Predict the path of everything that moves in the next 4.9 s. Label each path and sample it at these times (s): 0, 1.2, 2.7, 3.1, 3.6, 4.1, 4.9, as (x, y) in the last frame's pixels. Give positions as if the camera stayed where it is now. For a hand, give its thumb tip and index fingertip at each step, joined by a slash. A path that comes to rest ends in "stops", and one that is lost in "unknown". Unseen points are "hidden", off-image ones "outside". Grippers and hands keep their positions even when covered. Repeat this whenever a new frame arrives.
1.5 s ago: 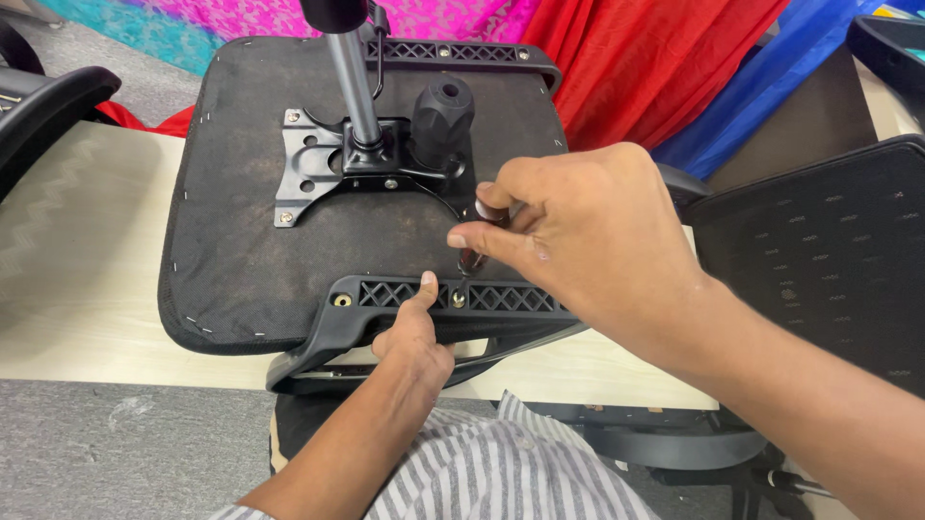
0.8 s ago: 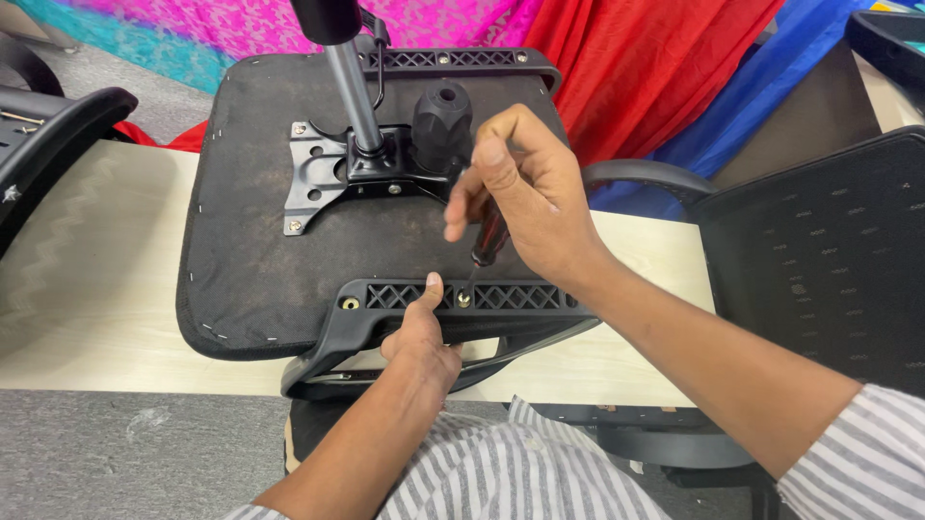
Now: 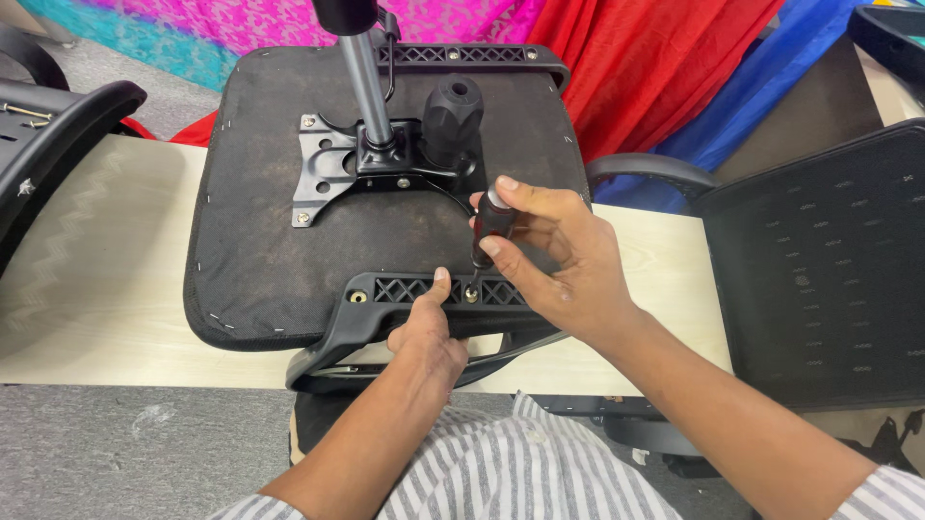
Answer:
right hand: (491, 250)/(506, 190) (497, 253)/(492, 195) (500, 239)/(520, 210) (519, 238)/(505, 186) (511, 244)/(525, 189) (512, 229)/(514, 189) (478, 237)/(483, 190)

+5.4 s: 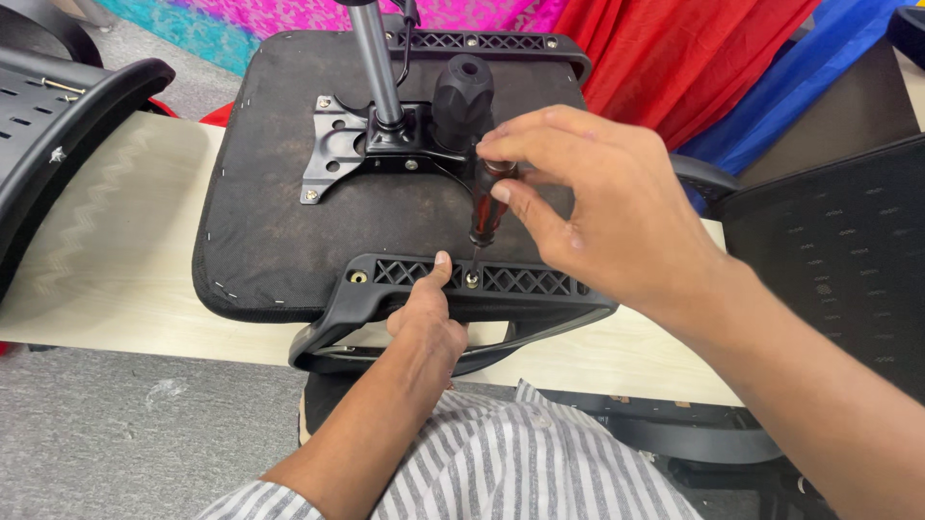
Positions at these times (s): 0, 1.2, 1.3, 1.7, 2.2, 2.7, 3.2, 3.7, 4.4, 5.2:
red and black screwdriver: (486, 217) (487, 225) (478, 219) (484, 219) (479, 215) (474, 221) (490, 220) (478, 206) (473, 222) (471, 228)
right hand: (498, 194)/(489, 149) (502, 207)/(481, 167) (492, 209)/(456, 143) (460, 198)/(529, 152) (447, 163)/(452, 156) (493, 211)/(465, 162) (449, 128)/(522, 156) (514, 169)/(477, 157) (418, 180)/(479, 152) (497, 213)/(463, 179)

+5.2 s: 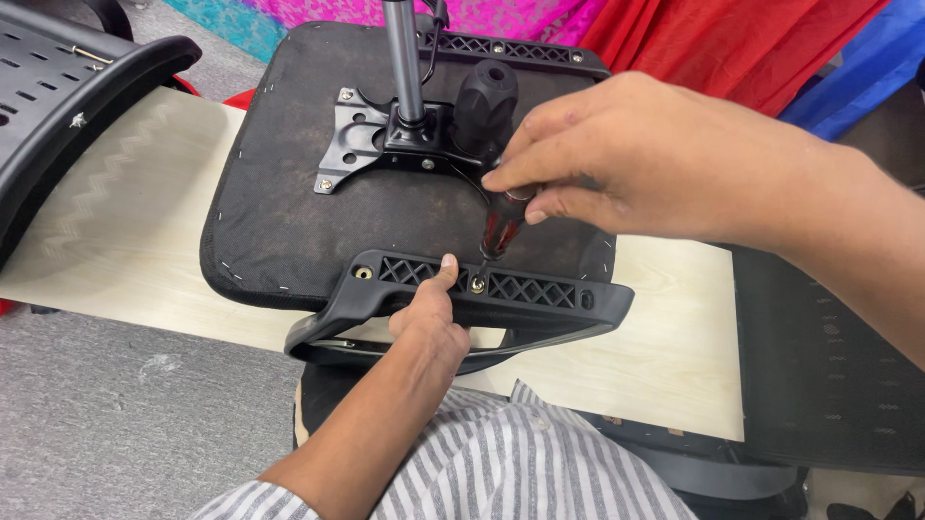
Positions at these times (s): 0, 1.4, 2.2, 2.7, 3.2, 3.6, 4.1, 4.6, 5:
red and black screwdriver: (499, 231) (501, 225) (507, 226) (510, 223) (646, 246) (665, 329) (664, 325) (659, 320) (642, 322)
black office chair seat with wheeled base: (416, 170) (416, 170) (416, 170) (416, 170) (422, 169) (432, 170) (436, 178) stops
black plastic armrest: (464, 305) (468, 305) (466, 305) (466, 307) (466, 304) (473, 307) (483, 300) stops
silver screw: (478, 285) (475, 286) (472, 286) (473, 285) (498, 274) stops
left hand: (449, 260)/(434, 290) (452, 260)/(436, 292) (450, 258)/(436, 289) (450, 261)/(434, 287) (453, 263)/(446, 288) (449, 266)/(440, 301) (419, 283)/(399, 294) outside outside
right hand: (528, 218)/(496, 181) (524, 234)/(499, 182) (533, 226)/(523, 179) (487, 232)/(545, 202) (652, 163)/(654, 176) (598, 244)/(616, 274) (593, 252)/(617, 277) (587, 250)/(619, 265) (585, 248)/(605, 263)

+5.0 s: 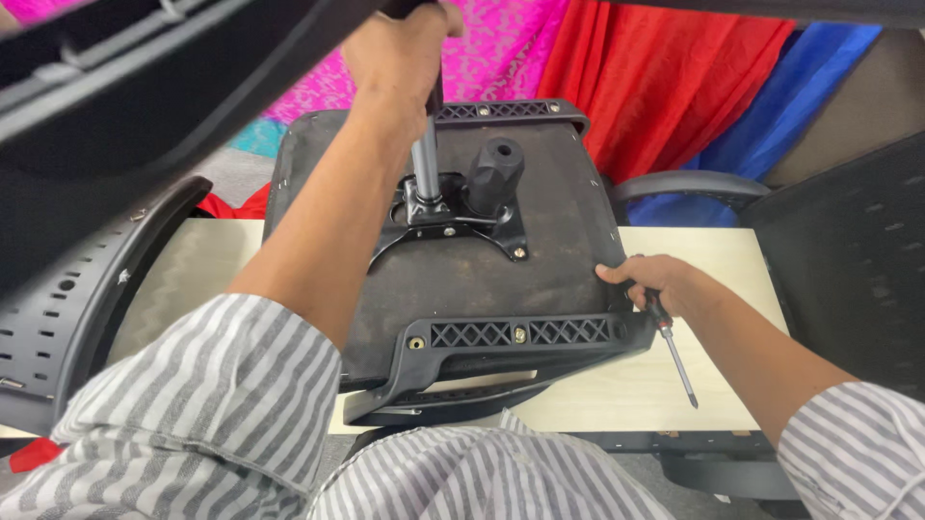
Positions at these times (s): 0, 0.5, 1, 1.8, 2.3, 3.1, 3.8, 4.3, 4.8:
red and black screwdriver: (666, 331) (657, 322) (614, 316) (456, 279) (351, 287) (216, 297) (218, 316) (214, 319) (226, 309)
black office chair seat with wheeled base: (441, 238) (446, 234) (442, 233) (485, 194) stops
silver screw: hidden hidden hidden (4, 349) (4, 349) (4, 349) (4, 349) (26, 353) (46, 356)
silver screw: hidden hidden hidden (48, 364) (48, 364) (48, 364) (106, 357) hidden hidden
left hand: (451, 27)/(432, 17) (436, 39)/(400, 9) (441, 63)/(385, 14) (276, 256)/(276, 246) (191, 382)/(189, 375) (152, 394)/(148, 378) (122, 352)/(124, 331) (111, 365)/(106, 356) (113, 359)/(119, 347)
right hand: (592, 270)/(616, 280) (597, 261)/(618, 276) (581, 256)/(573, 252) (396, 247)/(391, 229) (295, 264)/(304, 256) (174, 345)/(166, 339) (186, 367)/(178, 362) (187, 370)/(181, 369) (199, 358)/(195, 357)

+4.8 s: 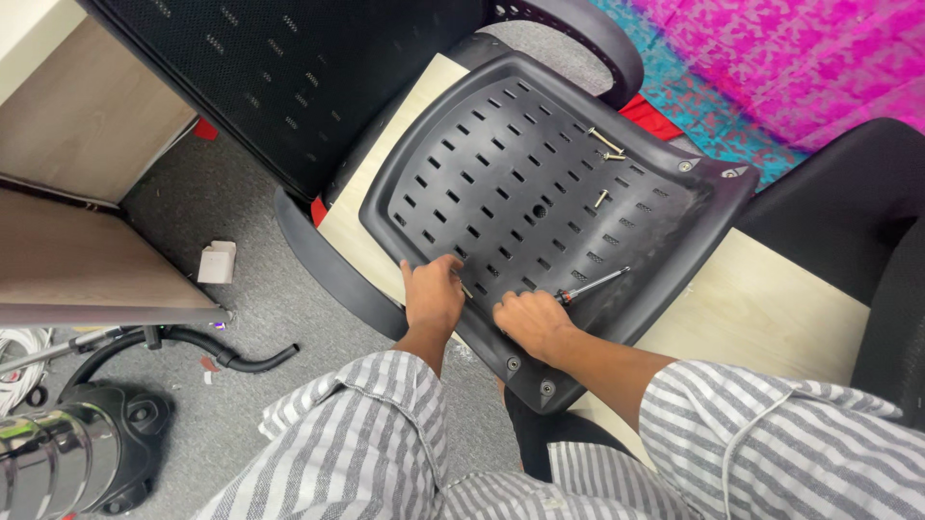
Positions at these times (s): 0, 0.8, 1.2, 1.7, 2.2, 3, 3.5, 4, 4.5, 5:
red and black screwdriver: (571, 295) (738, 379) (880, 518) outside outside outside outside outside outside outside
silver screw: (464, 287) (661, 359) outside outside outside outside stops
silver screw: hidden (806, 346) outside outside outside outside outside outside hidden hidden
left hand: (453, 278)/(460, 267) (592, 312)/(588, 292) (774, 420)/(774, 398) (868, 493)/(866, 472) (867, 506)/(879, 481) outside outside outside outside outside
right hand: (516, 323)/(512, 318) (755, 288)/(744, 292) outside outside outside outside outside outside outside outside

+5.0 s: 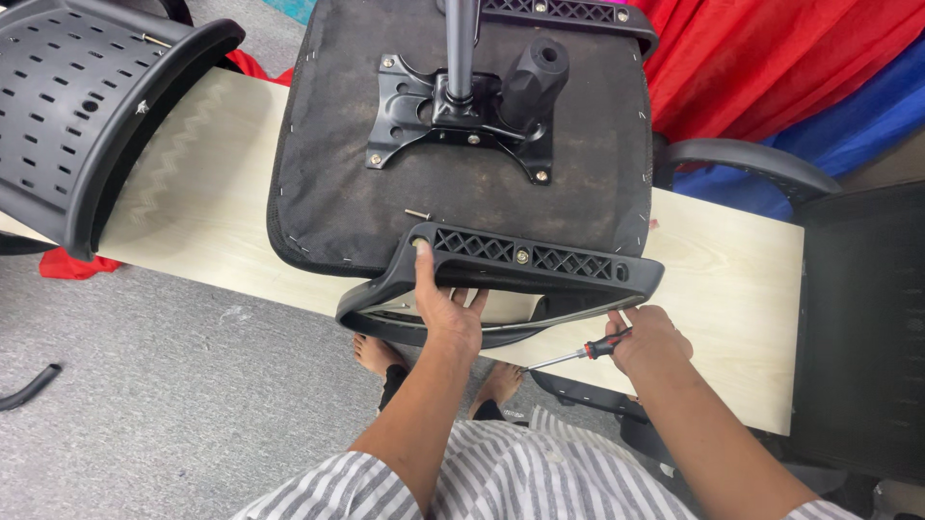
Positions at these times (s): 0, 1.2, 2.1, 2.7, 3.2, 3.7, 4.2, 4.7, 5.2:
red and black screwdriver: (590, 350) (590, 322) (627, 324) (644, 309) (586, 174) (502, 235) (472, 213) (496, 222) (499, 218)
silver screw: hidden hidden hidden hidden (537, 186) (422, 243) (418, 244) stops
left hand: (419, 247)/(440, 257) (481, 234)/(458, 240) (484, 229)/(455, 235) (491, 237)/(455, 242) (484, 235)/(458, 246) (487, 234)/(461, 242) (487, 231)/(456, 241) (465, 230)/(466, 252) (460, 232)/(471, 257)
right hand: (639, 309)/(637, 317) (647, 288)/(640, 292) (684, 277)/(691, 272) (695, 243)/(701, 239) (540, 185)/(536, 177) (430, 240)/(422, 234) (433, 239)/(424, 235) (412, 242)/(418, 232) (428, 253)/(420, 240)

